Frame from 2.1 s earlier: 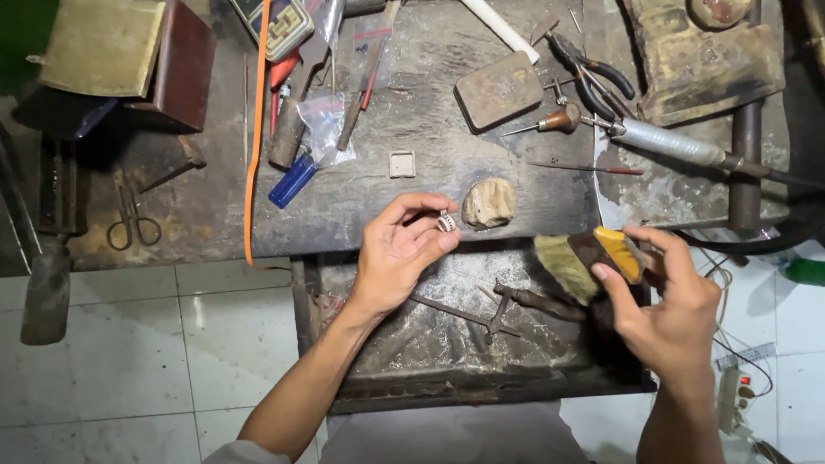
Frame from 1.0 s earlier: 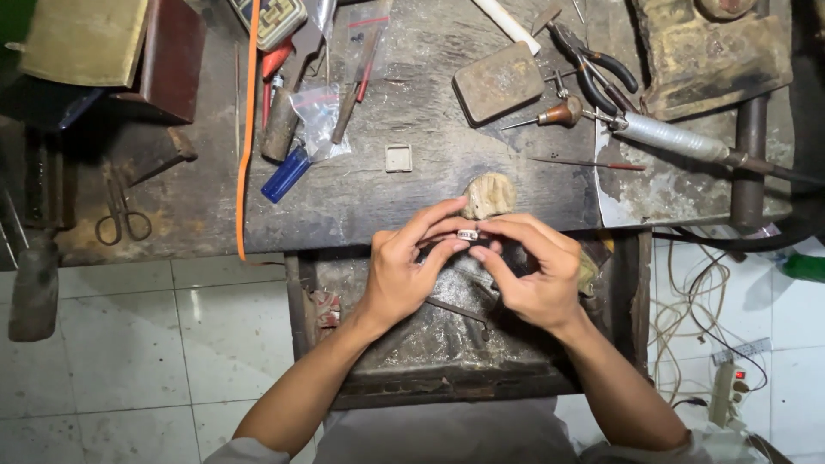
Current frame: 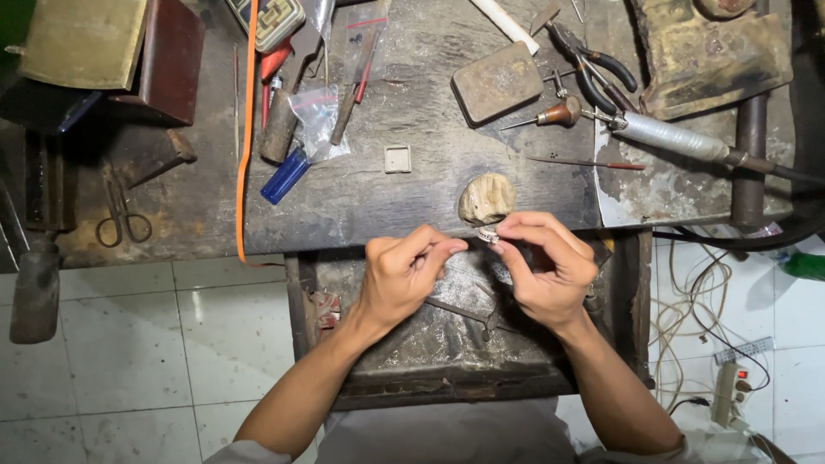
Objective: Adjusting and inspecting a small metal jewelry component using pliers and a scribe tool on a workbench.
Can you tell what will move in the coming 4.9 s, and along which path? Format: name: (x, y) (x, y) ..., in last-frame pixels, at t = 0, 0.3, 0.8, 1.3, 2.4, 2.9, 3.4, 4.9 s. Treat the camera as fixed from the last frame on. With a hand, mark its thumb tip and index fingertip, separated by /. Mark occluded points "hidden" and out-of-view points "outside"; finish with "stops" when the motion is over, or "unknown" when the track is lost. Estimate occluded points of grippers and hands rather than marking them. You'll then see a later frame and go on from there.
small silver ring: (487, 236) (495, 241) (508, 244) (501, 244) (462, 243) (454, 237) (451, 236) (499, 170)
thin red-handled scribe tool: (588, 162) (588, 162) (588, 162) (588, 162) (556, 162) (534, 166) (521, 85) (557, 159)
left hand: (459, 240)/(454, 256) (464, 238)/(465, 218) (475, 245)/(477, 235) (479, 255)/(475, 238) (470, 247)/(472, 238) (465, 243)/(457, 216) (459, 241)/(452, 215) (502, 177)/(505, 165)
right hand: (491, 235)/(498, 232) (499, 245)/(505, 237) (509, 248)/(510, 234) (503, 249)/(507, 236) (574, 169)/(565, 170) (577, 166)/(553, 165) (556, 116)/(533, 97) (573, 176)/(562, 169)

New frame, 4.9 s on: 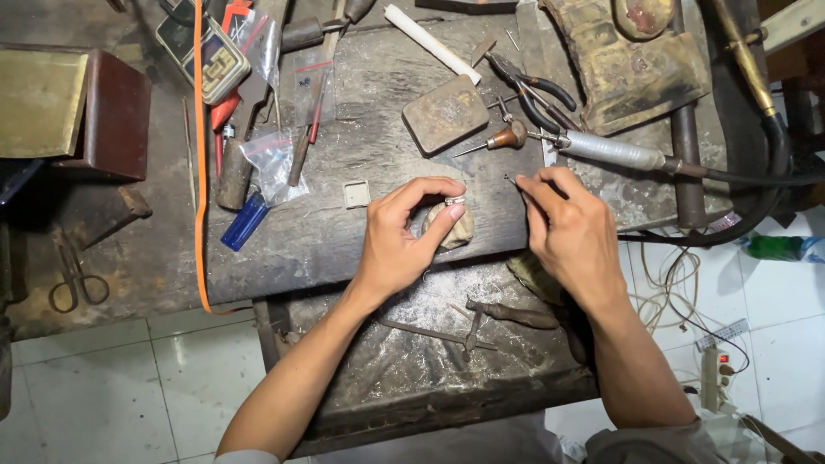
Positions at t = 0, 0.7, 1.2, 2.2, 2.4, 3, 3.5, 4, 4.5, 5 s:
thin red-handled scribe tool: (513, 180) (515, 182) (511, 187) (511, 190) (514, 190) (513, 191) (508, 200) (476, 208) stops
left hand: (459, 206)/(461, 195) (458, 207)/(459, 196) (459, 207)/(460, 196) (459, 207)/(460, 196) (460, 209)/(463, 197) (462, 210)/(466, 195) (462, 208)/(478, 196) (450, 209)/(471, 198) stops
right hand: (530, 196)/(519, 189) (532, 199)/(518, 190) (529, 206)/(515, 199) (531, 206)/(515, 196) (533, 203)/(517, 194) (533, 206)/(517, 197) (524, 214)/(511, 208) (492, 220)/(478, 215) stops

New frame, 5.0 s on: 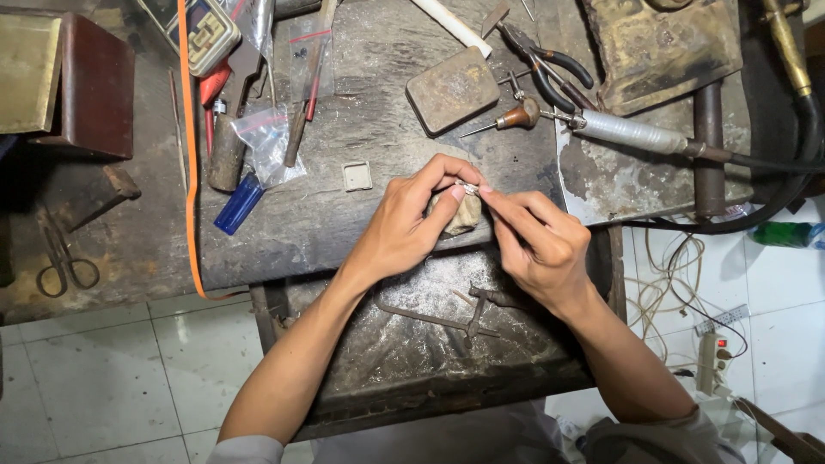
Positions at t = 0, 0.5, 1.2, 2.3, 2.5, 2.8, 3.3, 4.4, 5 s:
right hand: (496, 203)/(481, 196) (497, 202)/(482, 196) (496, 205)/(482, 198) (494, 206)/(479, 203) (492, 203)/(478, 203) (491, 199)/(478, 192) (497, 199)/(478, 189) (492, 200)/(474, 185) (524, 135)/(504, 118)

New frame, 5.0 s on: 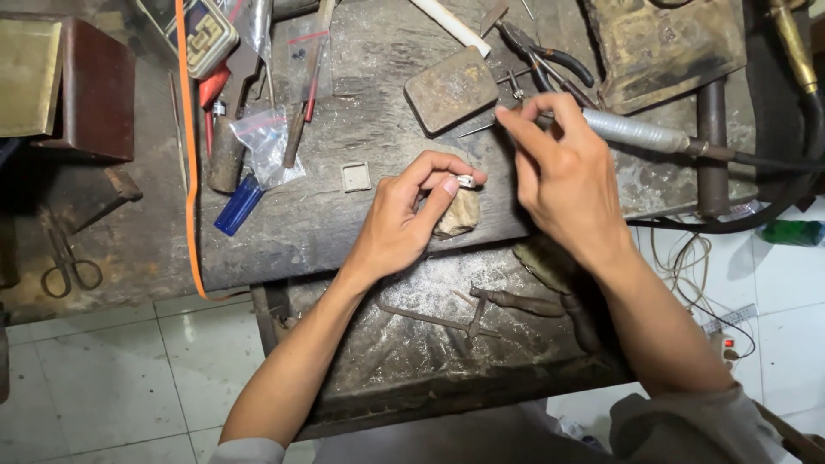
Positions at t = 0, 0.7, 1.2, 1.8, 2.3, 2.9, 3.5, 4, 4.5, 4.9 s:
right hand: (523, 136)/(503, 119) (503, 121)/(481, 83) (551, 183)/(531, 156) (548, 186)/(534, 161) (545, 194)/(527, 169) (544, 189)/(525, 176) (521, 207)/(506, 195) (505, 212)/(486, 202) stops

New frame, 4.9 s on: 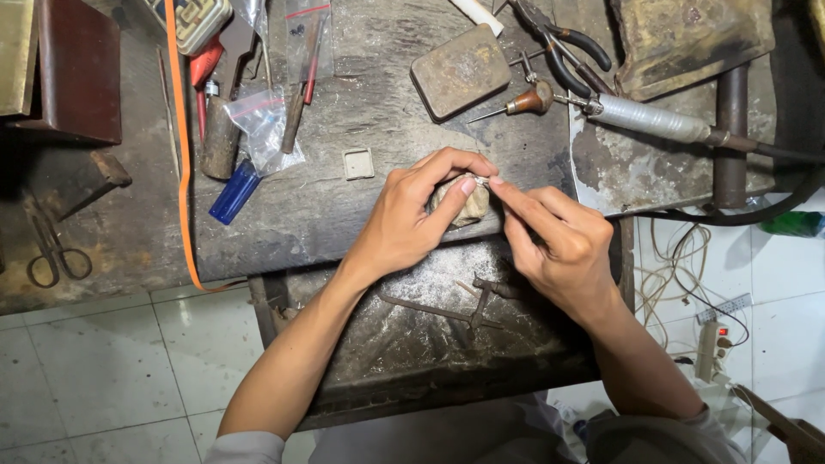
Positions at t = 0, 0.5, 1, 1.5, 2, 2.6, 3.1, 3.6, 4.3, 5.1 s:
right hand: (512, 198)/(494, 192) (513, 196)/(495, 192) (507, 201)/(488, 197) (506, 199)/(487, 202) (509, 201)/(489, 202) (506, 203)/(489, 196) (510, 203)/(489, 193) (510, 201)/(490, 196) (508, 203)/(489, 201) (530, 128)/(513, 111)

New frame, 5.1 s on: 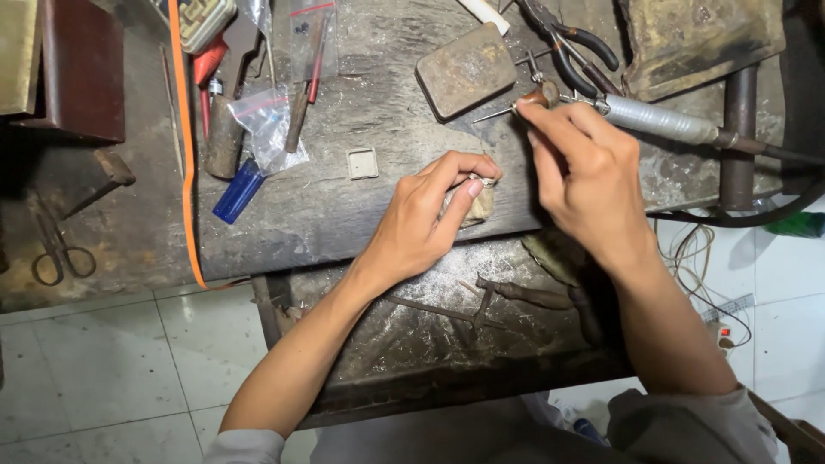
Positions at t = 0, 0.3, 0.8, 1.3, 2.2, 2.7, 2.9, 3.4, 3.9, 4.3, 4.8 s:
right hand: (536, 130)/(519, 112) (509, 96)/(489, 64) (559, 131)/(542, 103) (558, 172)/(543, 149) (557, 183)/(540, 157) (555, 183)/(539, 157) (559, 178)/(541, 156) (554, 177)/(540, 158) (550, 184)/(538, 166) (529, 199)/(509, 178) (516, 200)/(497, 191)

